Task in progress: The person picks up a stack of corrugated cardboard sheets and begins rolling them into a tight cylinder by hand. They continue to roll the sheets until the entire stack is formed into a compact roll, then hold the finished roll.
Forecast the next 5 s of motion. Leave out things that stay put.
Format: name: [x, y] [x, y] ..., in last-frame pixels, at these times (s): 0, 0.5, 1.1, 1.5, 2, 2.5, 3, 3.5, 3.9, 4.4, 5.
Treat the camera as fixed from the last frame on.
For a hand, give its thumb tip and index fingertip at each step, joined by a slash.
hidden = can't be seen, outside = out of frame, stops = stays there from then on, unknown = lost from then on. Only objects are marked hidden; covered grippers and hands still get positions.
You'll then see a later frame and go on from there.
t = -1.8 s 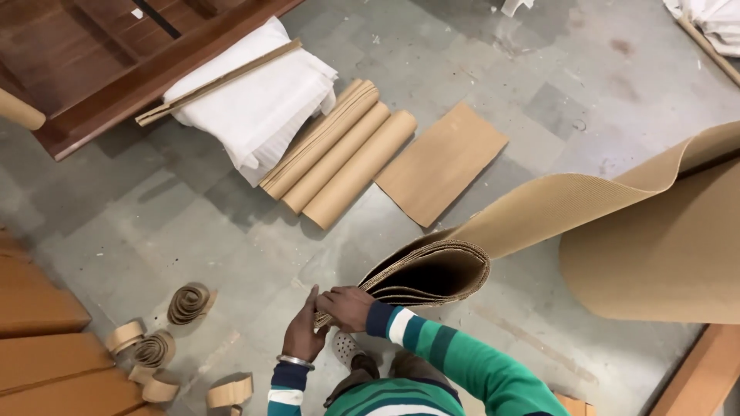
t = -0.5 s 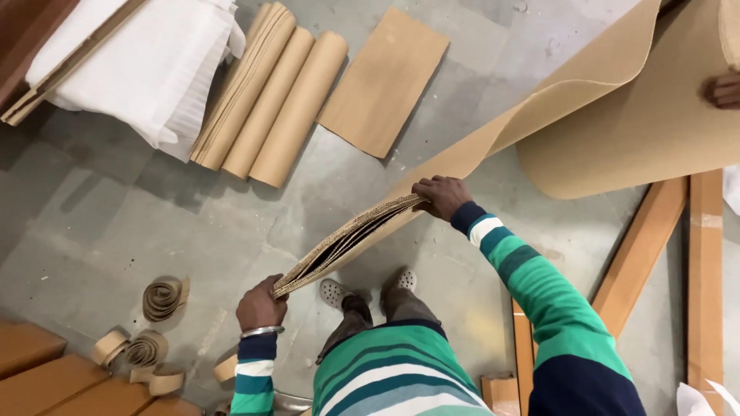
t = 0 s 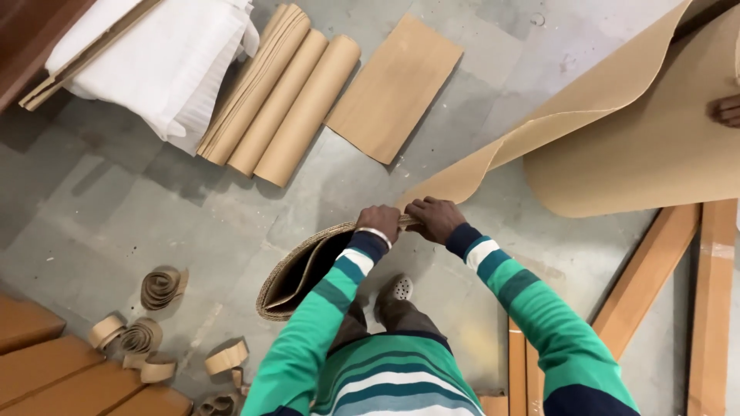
folded corrugated cardboard bundle: [324, 257] [327, 273] [397, 244] [406, 256] [420, 250] [422, 241] [424, 249] [449, 194] [439, 194] [396, 217] [387, 224]
left hand: [396, 225]/[392, 220] [410, 226]/[397, 217] [404, 168]/[388, 173] [400, 175]/[389, 178] [320, 133]/[317, 128] [410, 219]/[417, 217] [373, 240]/[354, 226] [371, 239]/[348, 202] [359, 239]/[354, 216] [325, 256]/[323, 240] [331, 271]/[315, 214]
right hand: [411, 225]/[410, 207] [415, 220]/[412, 204] [407, 165]/[415, 163] [383, 163]/[401, 162] [399, 167]/[405, 153] [385, 163]/[381, 149] [376, 239]/[354, 233] [379, 238]/[363, 227] [390, 227]/[387, 207] [427, 213]/[428, 192] [451, 212]/[458, 197]

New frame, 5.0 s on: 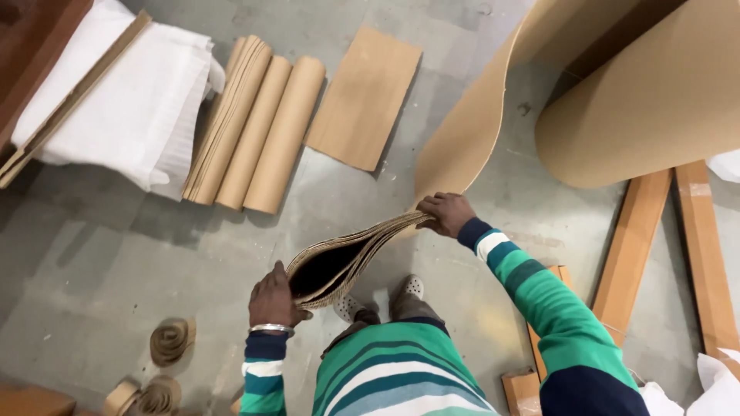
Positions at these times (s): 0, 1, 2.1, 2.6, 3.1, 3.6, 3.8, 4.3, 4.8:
folded corrugated cardboard bundle: [356, 252] [340, 252] [346, 260] [390, 259] [410, 258] [468, 214] [466, 190] [438, 189] [377, 237]
left hand: [308, 313]/[280, 258] [399, 220]/[399, 217] [407, 215]/[391, 212] [395, 196]/[378, 198] [387, 187]/[378, 194] [397, 221]/[377, 217] [396, 247]/[382, 229] [378, 248]/[367, 225] [319, 290]/[316, 269]
right hand: [418, 226]/[421, 209] [417, 221]/[417, 203] [421, 200]/[412, 185] [405, 181]/[413, 177] [376, 176]/[386, 167] [399, 210]/[382, 197] [407, 238]/[387, 233] [390, 246]/[379, 227] [379, 243]/[374, 222]

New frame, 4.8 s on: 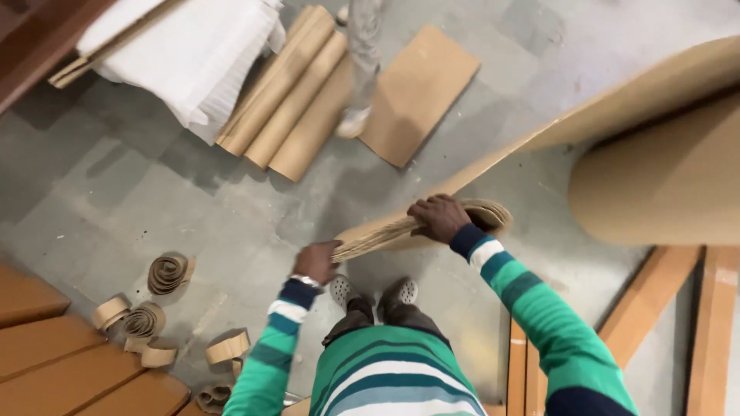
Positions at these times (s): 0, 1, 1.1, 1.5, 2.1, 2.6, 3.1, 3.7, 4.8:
folded corrugated cardboard bundle: [410, 229] [381, 231] [370, 233] [374, 232] [364, 252] [389, 226] [460, 258] [481, 255] [470, 219]
left hand: [339, 263]/[341, 242] [390, 262]/[375, 199] [404, 249]/[396, 198] [398, 228]/[391, 219] [459, 234]/[445, 215] [469, 173]/[450, 171] [456, 161]/[434, 167] [429, 212]/[406, 201] [380, 246]/[381, 227]
right hand: [411, 235]/[411, 213] [413, 230]/[417, 211] [415, 229]/[418, 210] [448, 223]/[452, 202] [460, 228]/[459, 210] [475, 181]/[478, 168] [461, 177]/[458, 160] [429, 205]/[422, 182] [426, 236]/[427, 214]

